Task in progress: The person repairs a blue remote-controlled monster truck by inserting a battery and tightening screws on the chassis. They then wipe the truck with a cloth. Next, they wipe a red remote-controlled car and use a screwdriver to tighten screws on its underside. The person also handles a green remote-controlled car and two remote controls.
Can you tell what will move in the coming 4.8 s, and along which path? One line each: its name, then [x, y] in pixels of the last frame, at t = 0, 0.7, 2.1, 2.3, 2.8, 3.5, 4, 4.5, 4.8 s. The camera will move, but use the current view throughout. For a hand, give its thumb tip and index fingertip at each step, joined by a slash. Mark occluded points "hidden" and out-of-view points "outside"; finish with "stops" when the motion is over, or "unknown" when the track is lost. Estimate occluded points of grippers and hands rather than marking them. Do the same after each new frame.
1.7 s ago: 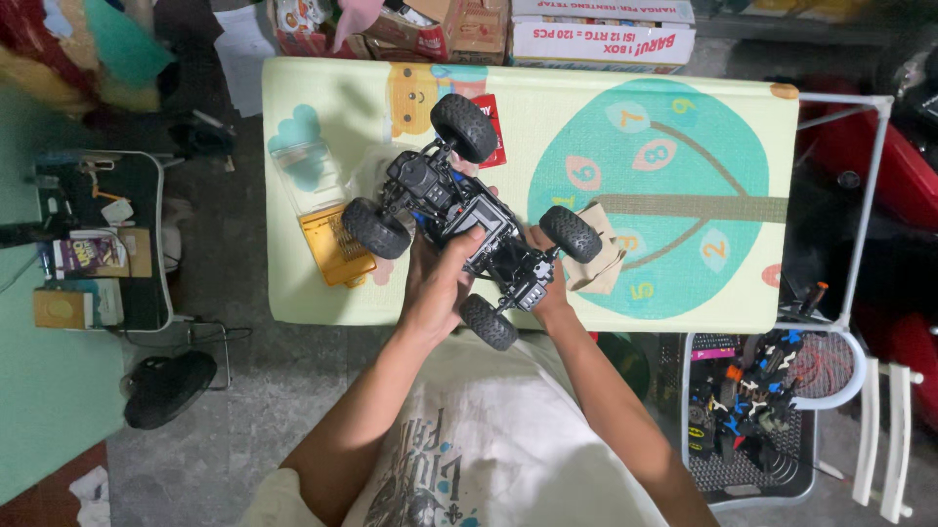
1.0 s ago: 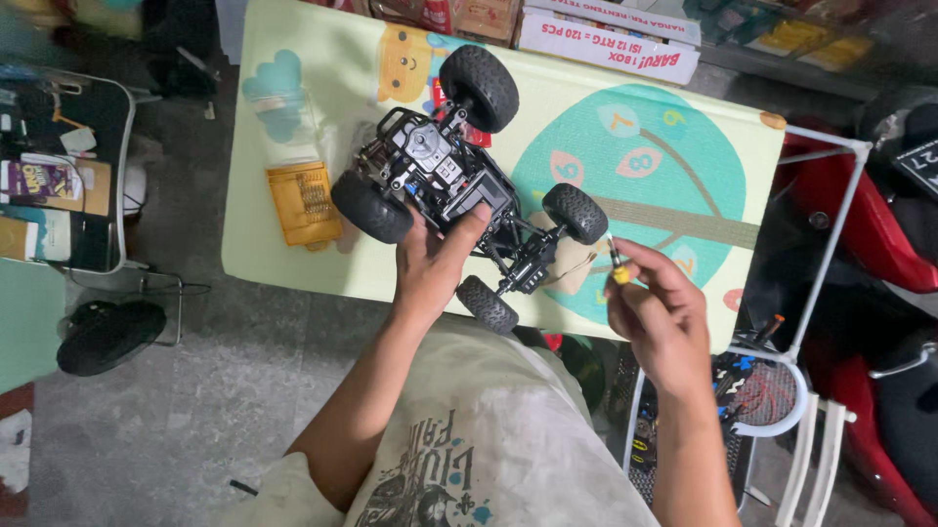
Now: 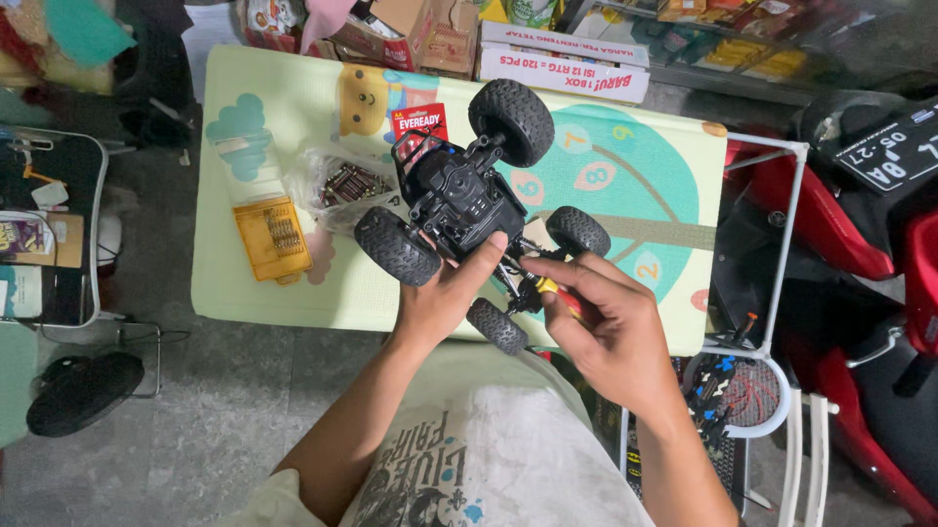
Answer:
left hand: [498, 242]/[495, 226] [496, 237]/[477, 207] [496, 244]/[480, 223] [491, 241]/[477, 219] [493, 244]/[480, 224] stops
right hand: [552, 303]/[530, 262] [542, 313]/[572, 275] [568, 296]/[577, 266] [556, 318]/[576, 290] [549, 312]/[576, 296] [559, 304]/[589, 264] [562, 296]/[580, 261] [561, 296]/[577, 271] [551, 307]/[570, 291]

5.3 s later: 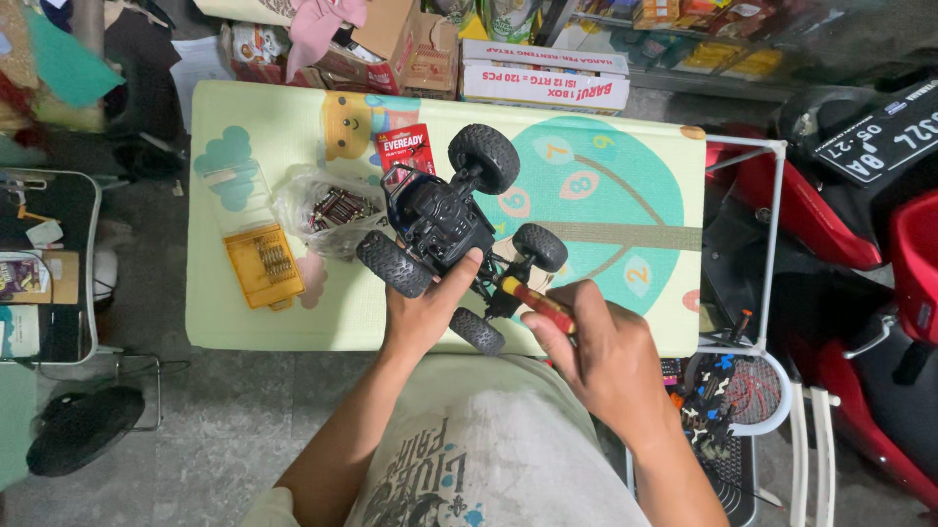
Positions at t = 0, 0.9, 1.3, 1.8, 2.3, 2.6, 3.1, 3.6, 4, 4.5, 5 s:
blue monster truck: [451, 234] [448, 234] [454, 236] [451, 237] [452, 240] [454, 237] [452, 236] [455, 238] [456, 238] [455, 237] [409, 226]
red and yellow screwdriver: [525, 294] [522, 291] [523, 287] [524, 291] [521, 295] [529, 284] [535, 289] [534, 288] [534, 289] [528, 282] [556, 262]
left hand: [475, 256]/[462, 237] [473, 253]/[455, 234] [477, 258]/[462, 239] [474, 257]/[456, 237] [477, 258]/[465, 243] [478, 257]/[459, 240] [475, 257]/[458, 239] [476, 261]/[456, 238] [477, 260]/[457, 238] [477, 258]/[456, 238] [433, 241]/[417, 226]
right hand: [534, 317]/[559, 293] [532, 323]/[551, 293] [527, 315]/[552, 294] [525, 313]/[557, 292] [523, 310]/[548, 293] [535, 301]/[544, 272] [532, 309]/[562, 285] [532, 302]/[562, 287] [536, 309]/[563, 286] [528, 303]/[563, 286] [565, 267]/[556, 265]

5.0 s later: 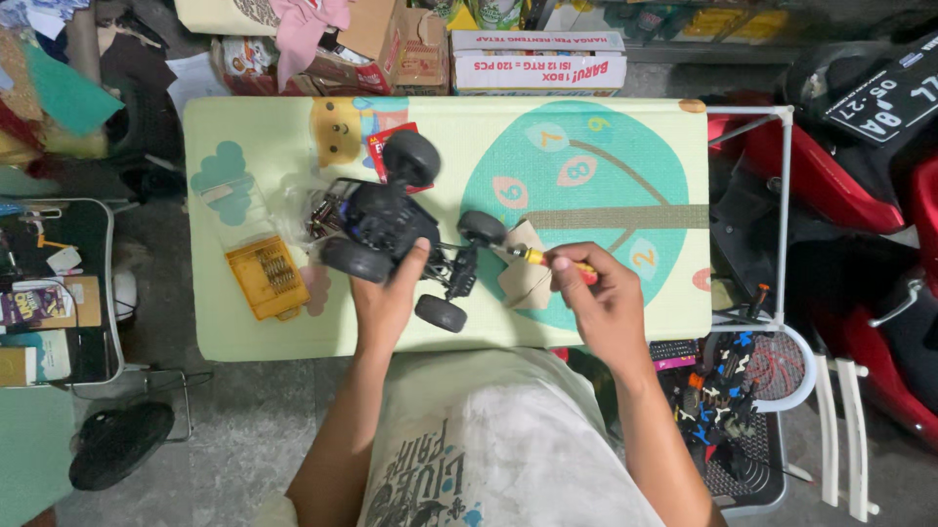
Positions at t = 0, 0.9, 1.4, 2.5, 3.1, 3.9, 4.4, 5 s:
blue monster truck: [399, 231] [395, 272] [413, 265] [367, 306] [396, 298] [426, 297] [401, 279] [422, 301]
red and yellow screwdriver: [545, 259] [487, 257] stops
beige cloth: [523, 272] [574, 250] hidden [545, 295] [491, 320] [461, 318] [441, 318] [501, 321]
left hand: [423, 245]/[407, 231] [359, 290]/[408, 248] [419, 306]/[385, 239] [372, 352]/[359, 281] [373, 355]/[351, 297] [380, 326]/[378, 240] [392, 295]/[374, 239] [401, 363]/[392, 262]
right hand: [557, 263]/[548, 261] [594, 268]/[591, 242] [423, 308]/[425, 307] [615, 313]/[578, 262] [473, 298]/[478, 275] [493, 331]/[478, 319] [408, 344]/[462, 315] [465, 374]/[488, 327]

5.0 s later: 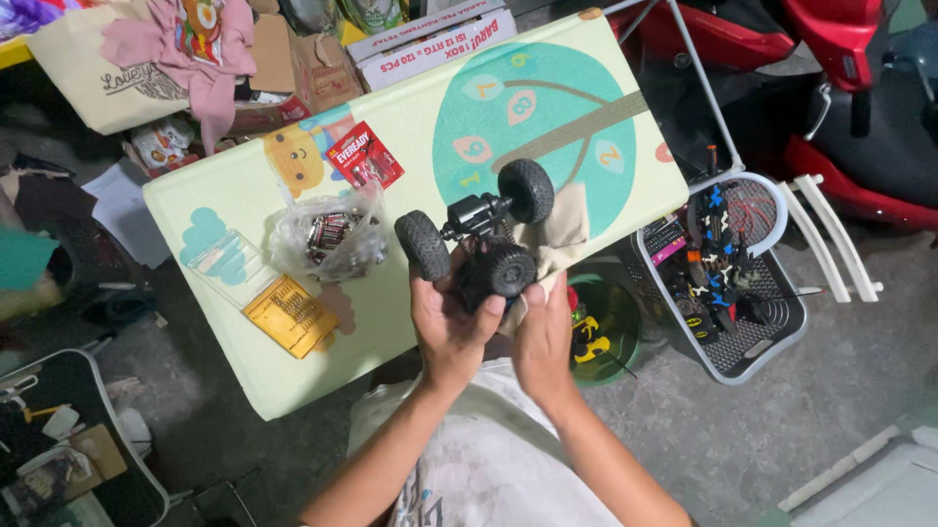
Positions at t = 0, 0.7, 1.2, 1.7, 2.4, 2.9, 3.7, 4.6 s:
blue monster truck: [484, 252] [480, 284] [456, 327] [416, 261] [441, 262] [501, 316] [468, 317] [410, 266]
beige cloth: [560, 234] [626, 249] [492, 282] [466, 273] [454, 273] [674, 306] [546, 285] [493, 227]
left hand: [499, 305]/[438, 234] [506, 338]/[483, 262] [482, 388]/[461, 293] [461, 292]/[436, 256] [473, 293]/[506, 268] [535, 325]/[582, 298] [513, 319]/[518, 293] [482, 223]/[440, 235]
right hand: [555, 292]/[546, 251] [672, 253]/[622, 255] [495, 270]/[503, 273] [473, 314]/[492, 270] [523, 337]/[528, 307] [746, 322]/[718, 311] [633, 282]/[605, 273] [586, 363]/[583, 352]

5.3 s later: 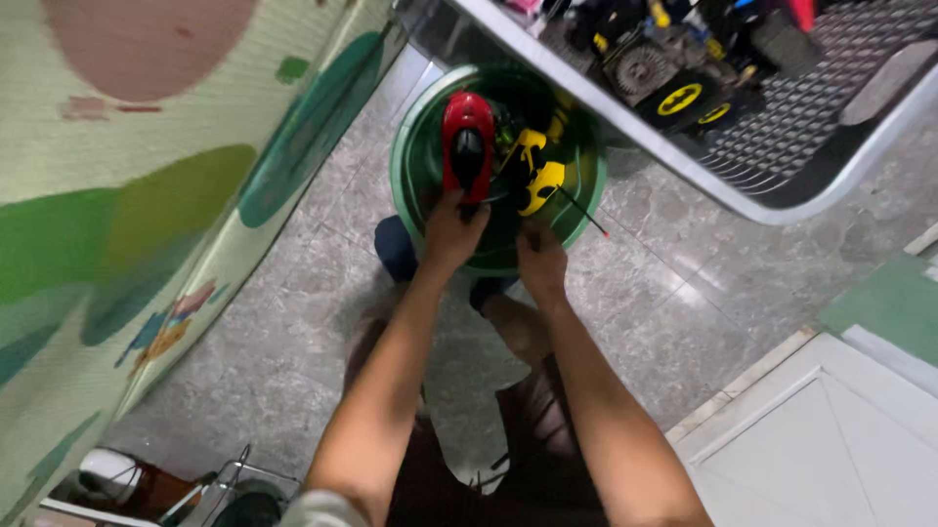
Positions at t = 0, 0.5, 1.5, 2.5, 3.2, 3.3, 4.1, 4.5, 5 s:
red toy sports car: [467, 149] [482, 162] [353, 459] hidden outside stops
yellow pistol-grip remote control: [535, 170] [552, 180] outside hidden outside stops
green toy car: [506, 129] [506, 129] [506, 129] [506, 129] [506, 129] [506, 129] [508, 135] [514, 153] [493, 157]
black gamepad remote control: hidden hidden [493, 232] [493, 232] [493, 232] [493, 232] [518, 179] [513, 196] [530, 202]
left hand: [488, 206]/[470, 189] [494, 167]/[449, 148] outside/[173, 451] unknown
right hand: [524, 235]/[529, 223] [540, 200]/[572, 211] outside unknown

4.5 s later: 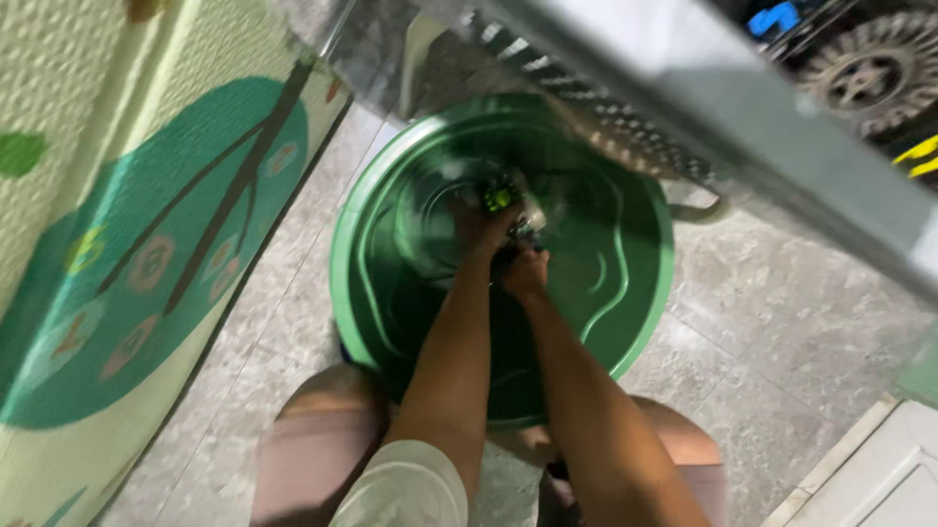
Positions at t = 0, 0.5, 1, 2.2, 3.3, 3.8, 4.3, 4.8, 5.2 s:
blue monster truck: hidden hidden hidden hidden hidden hidden hidden [598, 393] [532, 243]
green toy car: [503, 199] [475, 212] hidden hidden hidden hidden hidden hidden hidden
black gamepad remote control: [513, 258] [541, 268] outside hidden hidden hidden hidden hidden hidden
left hand: [519, 195]/[460, 187] [504, 213]/[432, 198] unknown
right hand: [494, 260]/[505, 232] [526, 286]/[538, 253] outside unknown

